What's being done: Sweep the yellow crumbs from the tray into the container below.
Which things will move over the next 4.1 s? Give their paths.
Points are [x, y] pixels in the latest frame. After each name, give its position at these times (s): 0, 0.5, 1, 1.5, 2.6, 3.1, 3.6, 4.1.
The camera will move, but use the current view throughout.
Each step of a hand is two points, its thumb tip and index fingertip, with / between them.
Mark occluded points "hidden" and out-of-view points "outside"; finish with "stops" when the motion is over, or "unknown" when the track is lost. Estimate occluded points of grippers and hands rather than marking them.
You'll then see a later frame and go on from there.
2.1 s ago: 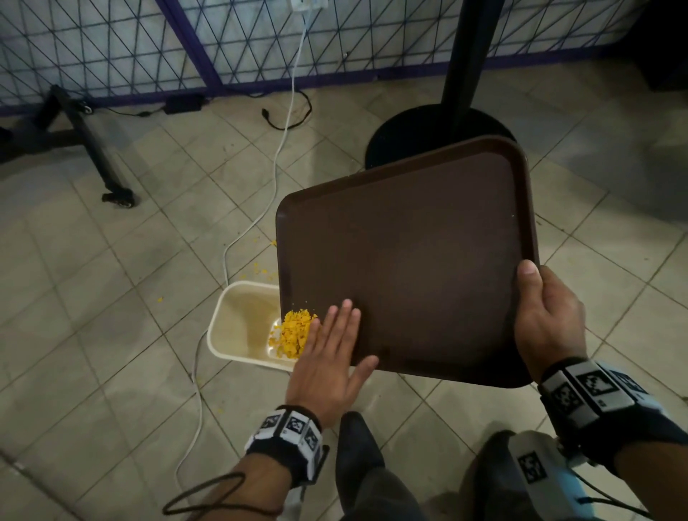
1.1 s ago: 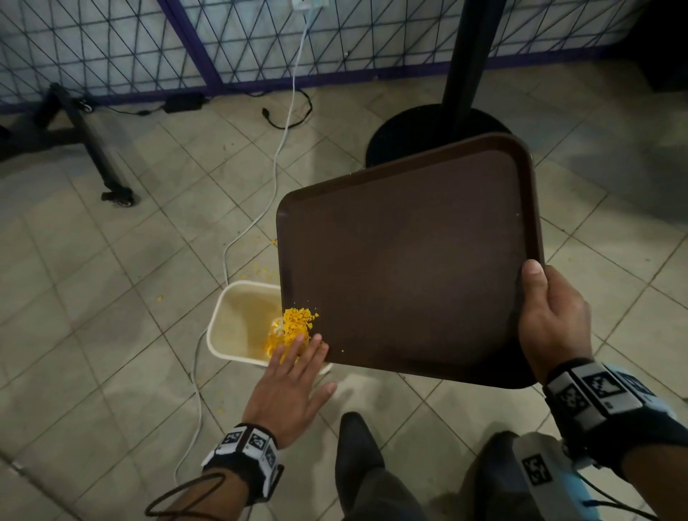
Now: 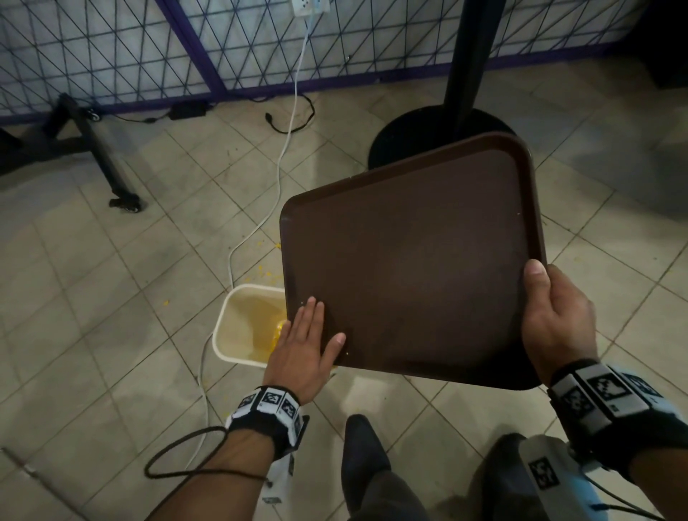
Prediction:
yellow crumbs: [277, 336] [279, 340] [280, 345] [298, 338] [288, 344] stops
left hand: [338, 335]/[319, 303] [324, 320]/[305, 294] [339, 357]/[326, 322] [322, 373]/[314, 343] [328, 360]/[312, 334] [328, 367]/[318, 345] [319, 351]/[307, 322] [314, 349]/[303, 330]

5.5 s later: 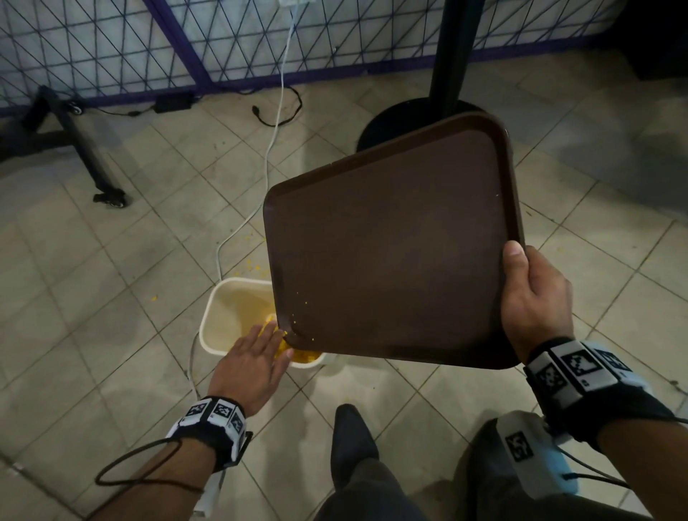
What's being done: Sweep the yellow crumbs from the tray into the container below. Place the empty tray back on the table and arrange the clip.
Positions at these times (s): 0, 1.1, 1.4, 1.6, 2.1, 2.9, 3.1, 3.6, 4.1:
brown plastic tray: [394, 245] [406, 262] [418, 278] [441, 285] [612, 297] hidden hidden hidden outside
left hand: [290, 348]/[283, 329] [268, 295]/[279, 312] [274, 295]/[283, 315] [276, 306]/[287, 323] [171, 339]/[192, 332] unknown
right hand: [515, 241]/[494, 259] [527, 244]/[506, 258] [543, 259]/[527, 273] [588, 266]/[573, 282] outside unknown

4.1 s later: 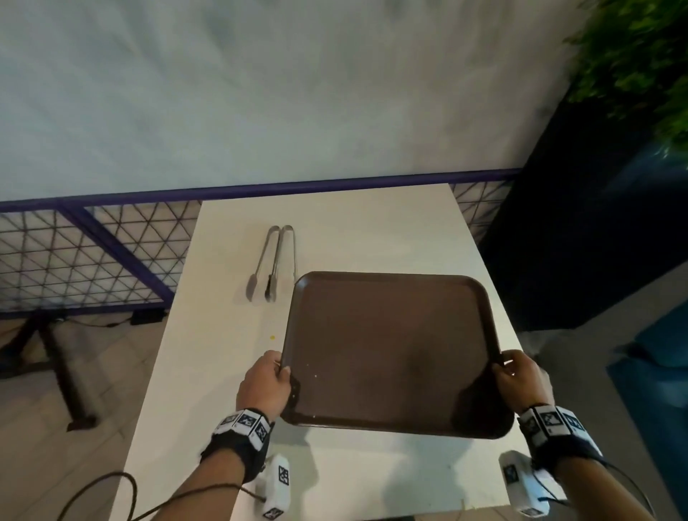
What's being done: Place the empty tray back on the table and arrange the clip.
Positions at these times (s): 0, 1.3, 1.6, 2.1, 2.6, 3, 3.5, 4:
brown plastic tray: [392, 348] [389, 320] stops
metal tongs: [268, 262] [268, 262] [268, 262] [270, 266] [289, 256] [349, 303] [361, 315] [367, 319]
metal tongs: [285, 262] [285, 262] [285, 262] [289, 256] [332, 258] [402, 306] [408, 319] [407, 319]
left hand: [285, 367]/[285, 366] [254, 295]/[250, 294] [256, 280]/[251, 272] [254, 281]/[256, 273] [279, 281]/[279, 266] [339, 327]/[337, 309] [359, 339]/[352, 321] [363, 342]/[357, 319]
right hand: [494, 368]/[495, 362] [367, 259]/[374, 259] [290, 261]/[301, 259] [295, 268]/[293, 265] [340, 259]/[338, 260] [415, 307]/[415, 305] [427, 323]/[428, 321] [425, 323]/[425, 318]

